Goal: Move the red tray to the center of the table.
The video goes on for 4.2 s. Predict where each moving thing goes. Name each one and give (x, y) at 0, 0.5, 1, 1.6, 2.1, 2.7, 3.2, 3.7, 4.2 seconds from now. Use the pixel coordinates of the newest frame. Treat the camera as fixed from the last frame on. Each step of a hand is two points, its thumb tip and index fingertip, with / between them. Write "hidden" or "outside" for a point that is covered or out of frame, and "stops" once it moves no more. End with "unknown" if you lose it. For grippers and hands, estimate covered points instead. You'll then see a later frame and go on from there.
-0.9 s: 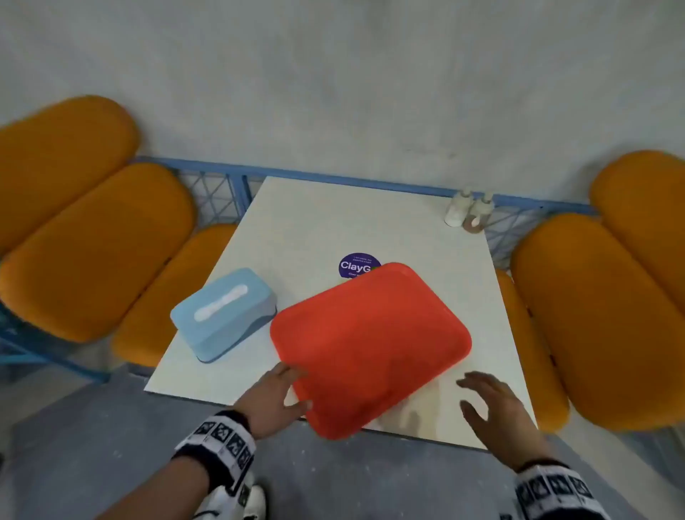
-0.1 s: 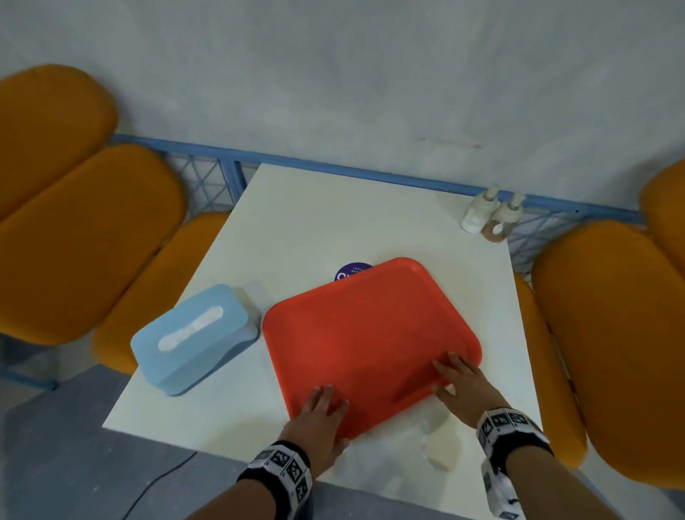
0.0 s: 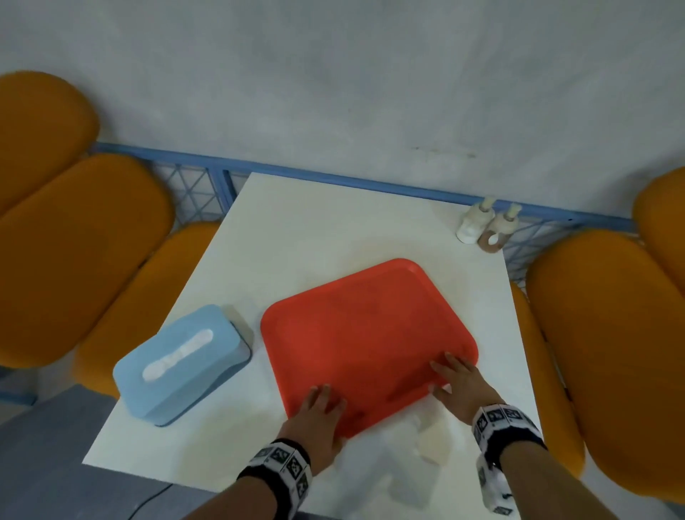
red tray: (367, 343) (361, 270) (366, 246) (378, 231) (379, 227) (375, 228) (380, 228) stops
left hand: (344, 436)/(344, 399) (339, 331)/(341, 308) (317, 292)/(329, 289) (323, 261)/(318, 262) (324, 256)/(318, 257) (313, 258)/(313, 265) (319, 257)/(319, 264) (323, 255)/(319, 261) (335, 266)/(332, 254)
right hand: (431, 383)/(433, 360) (413, 301)/(420, 290) (407, 290)/(405, 283) (421, 280)/(421, 271) (424, 275)/(423, 268) (420, 284)/(417, 275) (421, 278)/(421, 274) (421, 275)/(421, 272) (412, 286)/(422, 267)

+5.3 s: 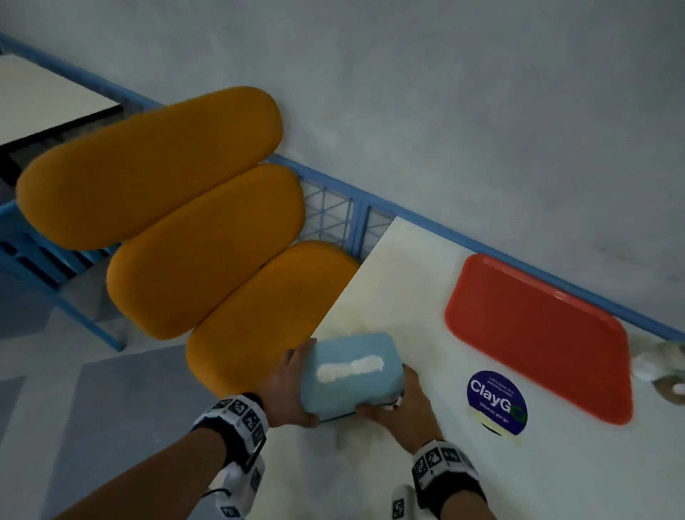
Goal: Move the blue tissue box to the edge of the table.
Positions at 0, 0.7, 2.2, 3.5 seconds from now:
blue tissue box: (351, 375) (411, 259) (425, 226) (428, 227)
left hand: (325, 426)/(315, 340) (385, 283)/(387, 232) (398, 219)/(395, 215) (397, 225)/(398, 214)
right hand: (360, 413)/(389, 366) (415, 273)/(443, 256) (446, 247)/(451, 234) (448, 260)/(461, 234)

